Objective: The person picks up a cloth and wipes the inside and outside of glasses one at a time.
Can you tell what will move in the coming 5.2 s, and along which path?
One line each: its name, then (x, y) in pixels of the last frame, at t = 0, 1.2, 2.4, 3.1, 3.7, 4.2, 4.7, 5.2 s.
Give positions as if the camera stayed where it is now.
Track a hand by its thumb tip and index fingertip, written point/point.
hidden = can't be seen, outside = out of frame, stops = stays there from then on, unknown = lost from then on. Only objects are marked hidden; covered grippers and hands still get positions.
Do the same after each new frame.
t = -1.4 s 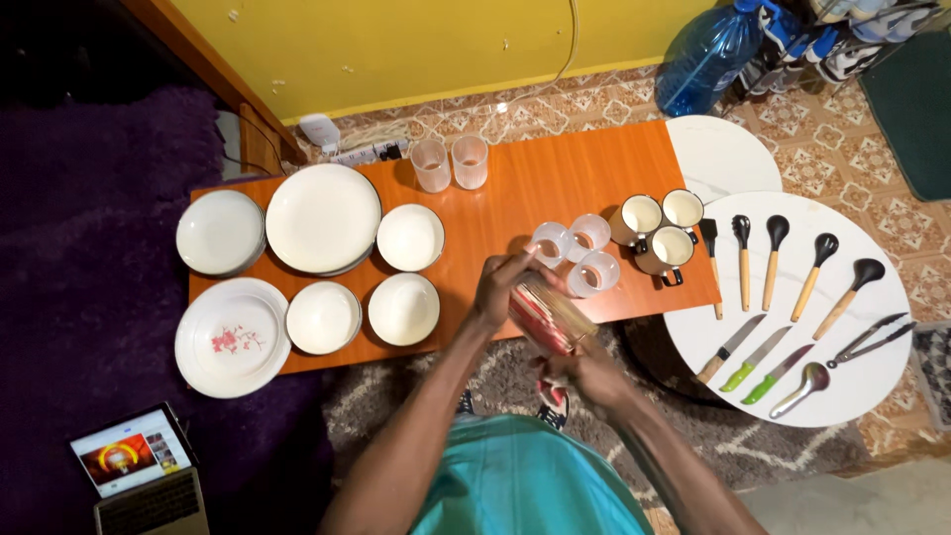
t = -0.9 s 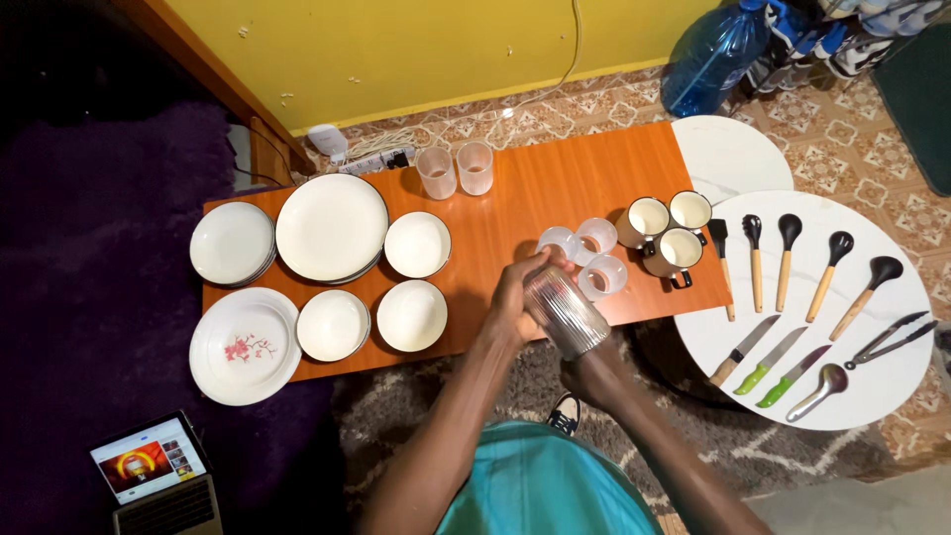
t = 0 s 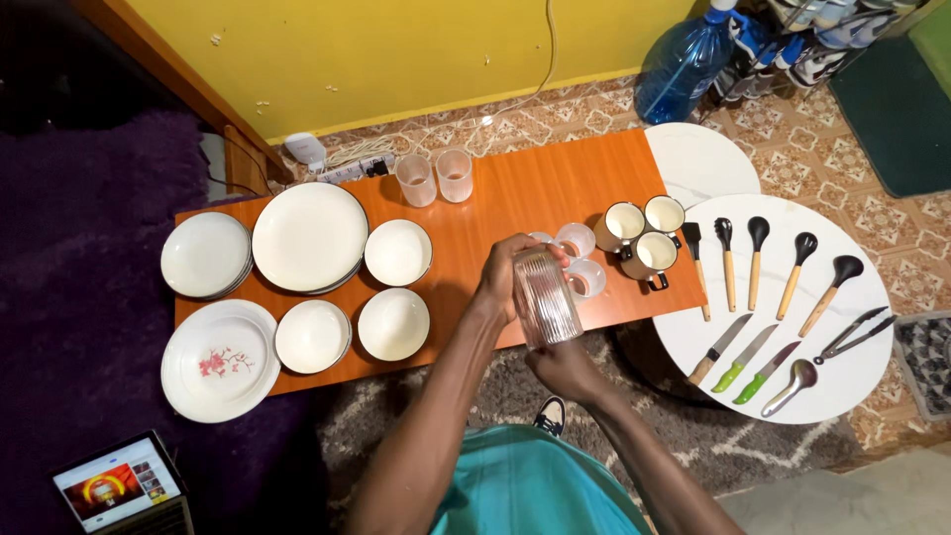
ribbed clear glass: (545, 297) (543, 282) (541, 297) (550, 293) (550, 286) (558, 285) (548, 287) (551, 275)
red and white cloth: (541, 305) (556, 323) (539, 322) (550, 317) (543, 298) (547, 291) (549, 284) (541, 300)
left hand: (531, 238)/(556, 255) (503, 209)/(537, 229) (516, 222)/(543, 246) (501, 234)/(546, 249) (518, 222)/(548, 236) (522, 212)/(563, 228) (508, 197)/(552, 230) (521, 187)/(564, 221)
right hand: (533, 358)/(530, 342) (554, 363)/(541, 309) (532, 349)/(522, 319) (551, 370)/(551, 311) (546, 349)/(542, 341) (541, 348)/(548, 309) (523, 352)/(529, 309) (534, 345)/(529, 282)

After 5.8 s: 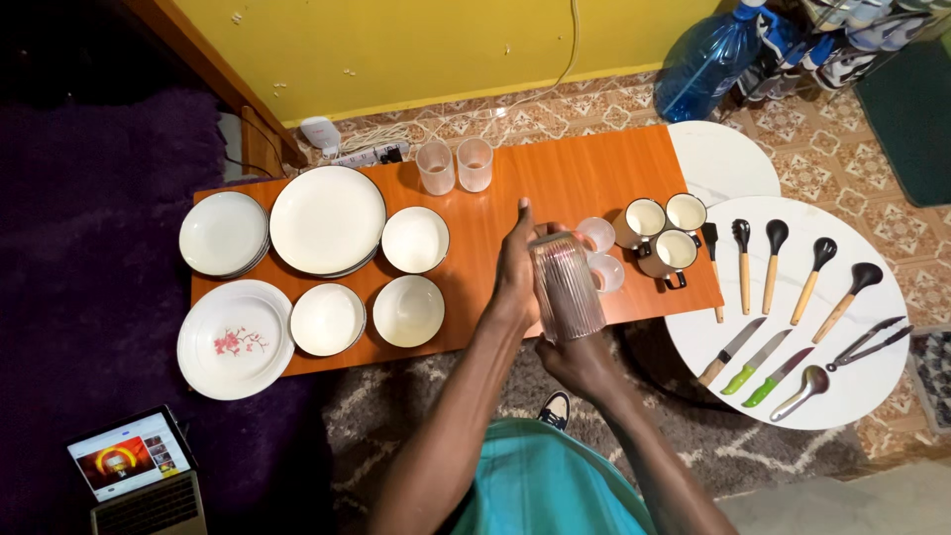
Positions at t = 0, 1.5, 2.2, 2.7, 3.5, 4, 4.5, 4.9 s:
ribbed clear glass: (566, 287) (551, 282) (547, 280) (531, 274) (551, 276) (565, 296) (571, 326) (579, 320)
red and white cloth: (562, 285) (545, 310) (571, 330) (566, 331) (572, 325) (620, 313) (633, 303) (646, 282)
left hand: (517, 201)/(558, 234) (502, 206)/(545, 226) (490, 217)/(534, 226) (470, 218)/(510, 224) (496, 215)/(536, 230) (498, 225)/(547, 240) (564, 268)/(618, 315) (577, 266)/(612, 299)
right hand: (547, 336)/(543, 279) (538, 329)/(542, 288) (563, 333)/(552, 301) (564, 324)/(550, 303) (543, 322)/(545, 320) (607, 298)/(604, 296) (604, 307)/(605, 302) (644, 276)/(630, 265)

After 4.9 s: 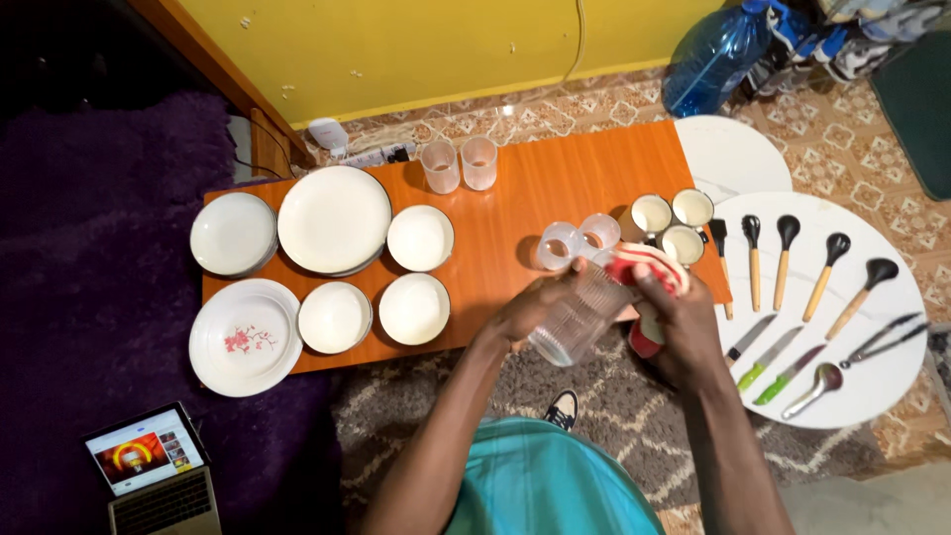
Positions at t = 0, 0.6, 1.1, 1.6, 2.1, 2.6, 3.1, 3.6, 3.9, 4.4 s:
ribbed clear glass: (580, 315) (579, 315) (579, 300) (570, 301) (568, 302) (553, 289) (576, 298) (574, 293) (559, 281) (566, 284)
red and white cloth: (646, 276) (640, 297) (601, 316) (589, 330) (585, 330) (569, 353) (647, 282) (606, 298) (598, 331) (603, 313)
left hand: (576, 261)/(612, 294) (588, 269)/(600, 294) (553, 249)/(598, 273) (545, 252)/(583, 266) (545, 247)/(583, 269) (530, 249)/(570, 261) (551, 249)/(592, 265) (550, 239)/(589, 254) (528, 233)/(572, 247) (534, 235)/(580, 250)
right hand: (644, 270)/(630, 260) (628, 278)/(628, 273) (577, 317)/(573, 307) (578, 331)/(578, 313) (564, 328)/(578, 315) (552, 347)/(558, 337) (635, 276)/(649, 259) (588, 295)/(595, 284) (571, 320)/(577, 319) (582, 303)/(588, 305)

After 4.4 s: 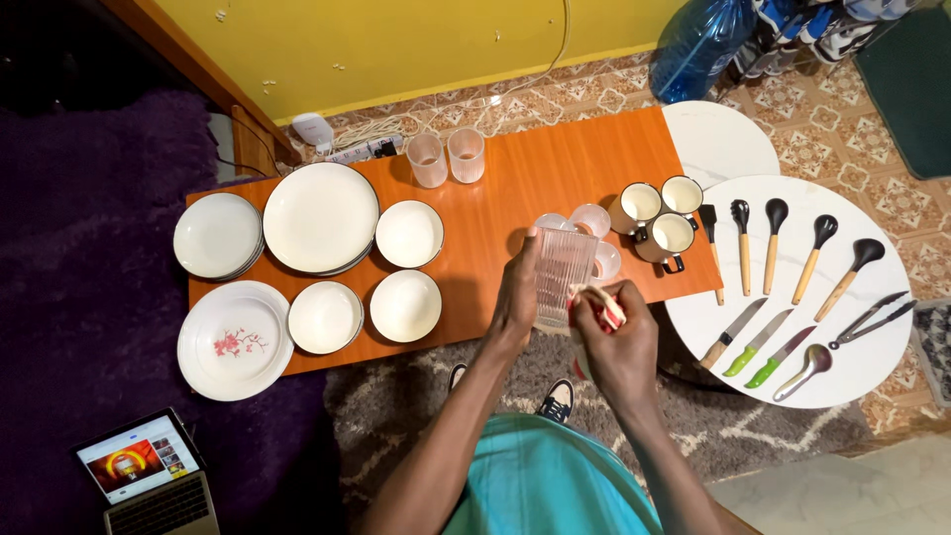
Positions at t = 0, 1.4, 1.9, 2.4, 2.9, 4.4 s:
ribbed clear glass: (563, 281) (580, 294) (583, 293) (595, 309) (582, 290) (572, 308)
red and white cloth: (600, 309) (600, 314) (633, 289) (686, 254) (596, 323) (589, 323)
left hand: (529, 231)/(577, 246) (579, 261)/(596, 259) (582, 262)/(595, 258) (569, 263)/(599, 275) (563, 254)/(594, 262) (542, 265)/(591, 276)
right hand: (579, 300)/(585, 301) (572, 312)/(584, 304) (621, 272)/(629, 276) (663, 237)/(669, 240) (570, 349)/(568, 319) (580, 330)/(568, 305)

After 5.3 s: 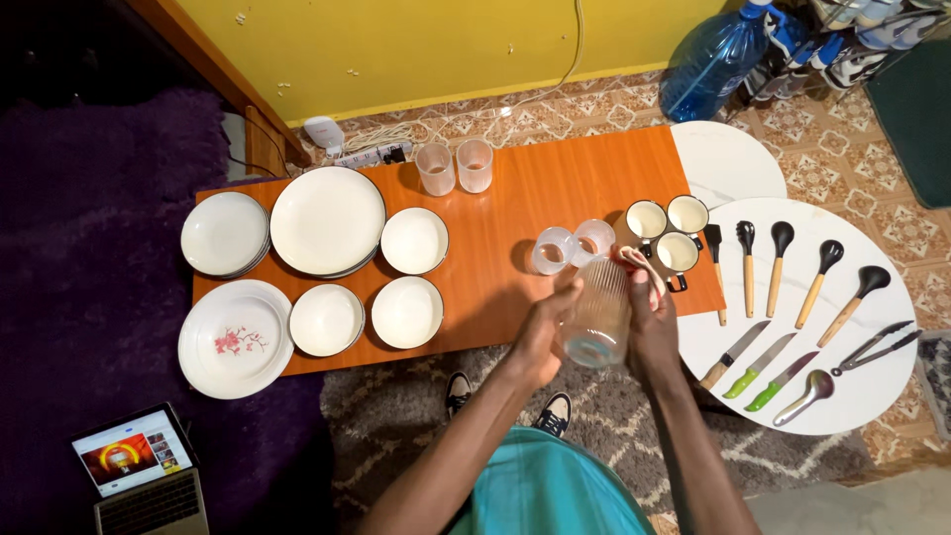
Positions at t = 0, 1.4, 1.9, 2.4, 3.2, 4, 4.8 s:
ribbed clear glass: (597, 314) (576, 328) (571, 325) (577, 326) (578, 319) (583, 315) (584, 306)
red and white cloth: (643, 276) (615, 296) (608, 330) (647, 305) (617, 349) (653, 319) (634, 341)
left hand: (577, 285)/(590, 272) (564, 288)/(596, 295) (557, 285)/(596, 291) (563, 285)/(604, 300) (573, 281)/(594, 268) (578, 283)/(596, 272) (583, 278)/(569, 258)
right hand: (638, 266)/(622, 248) (604, 295)/(598, 280) (604, 341)/(594, 310) (653, 281)/(652, 275) (613, 324)/(622, 307) (658, 286)/(667, 274) (633, 312)/(635, 292)

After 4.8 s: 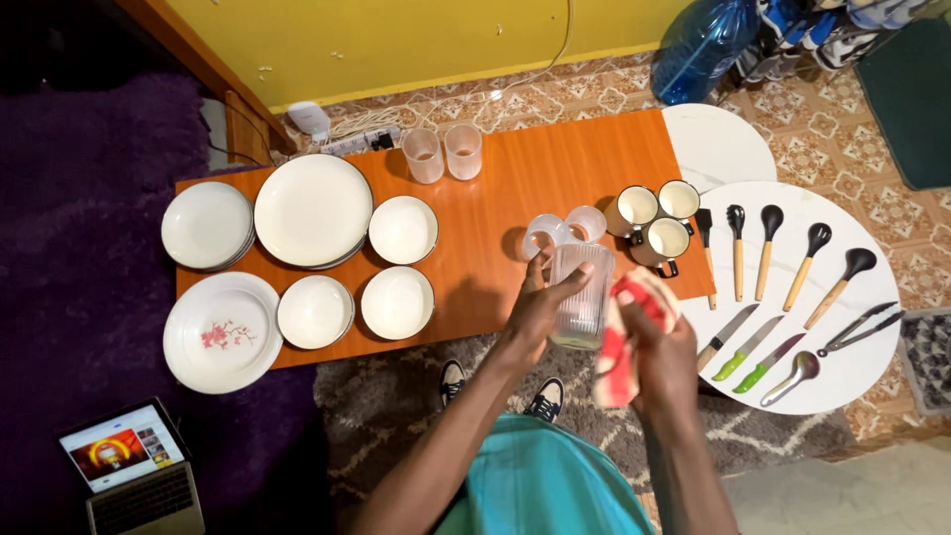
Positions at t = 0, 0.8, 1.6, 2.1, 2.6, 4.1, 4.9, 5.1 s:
ribbed clear glass: (580, 296) (582, 312) (575, 309) (568, 315) (576, 311) (576, 312) (584, 285) (610, 283)
red and white cloth: (630, 330) (642, 283) (642, 306) (595, 318) (619, 294) (610, 272) (617, 324) (636, 326)
left hand: (578, 267)/(563, 247) (570, 266)/(597, 270) (569, 266)/(580, 263) (573, 272)/(567, 271) (581, 276)/(569, 268) (548, 277)/(592, 282) (571, 259)/(584, 252) (619, 277)/(586, 246)
right hand: (630, 301)/(631, 281) (639, 251)/(641, 245) (646, 274)/(651, 266) (595, 301)/(602, 293) (617, 274)/(630, 259) (591, 266)/(601, 265) (629, 293)/(614, 282) (653, 298)/(630, 291)

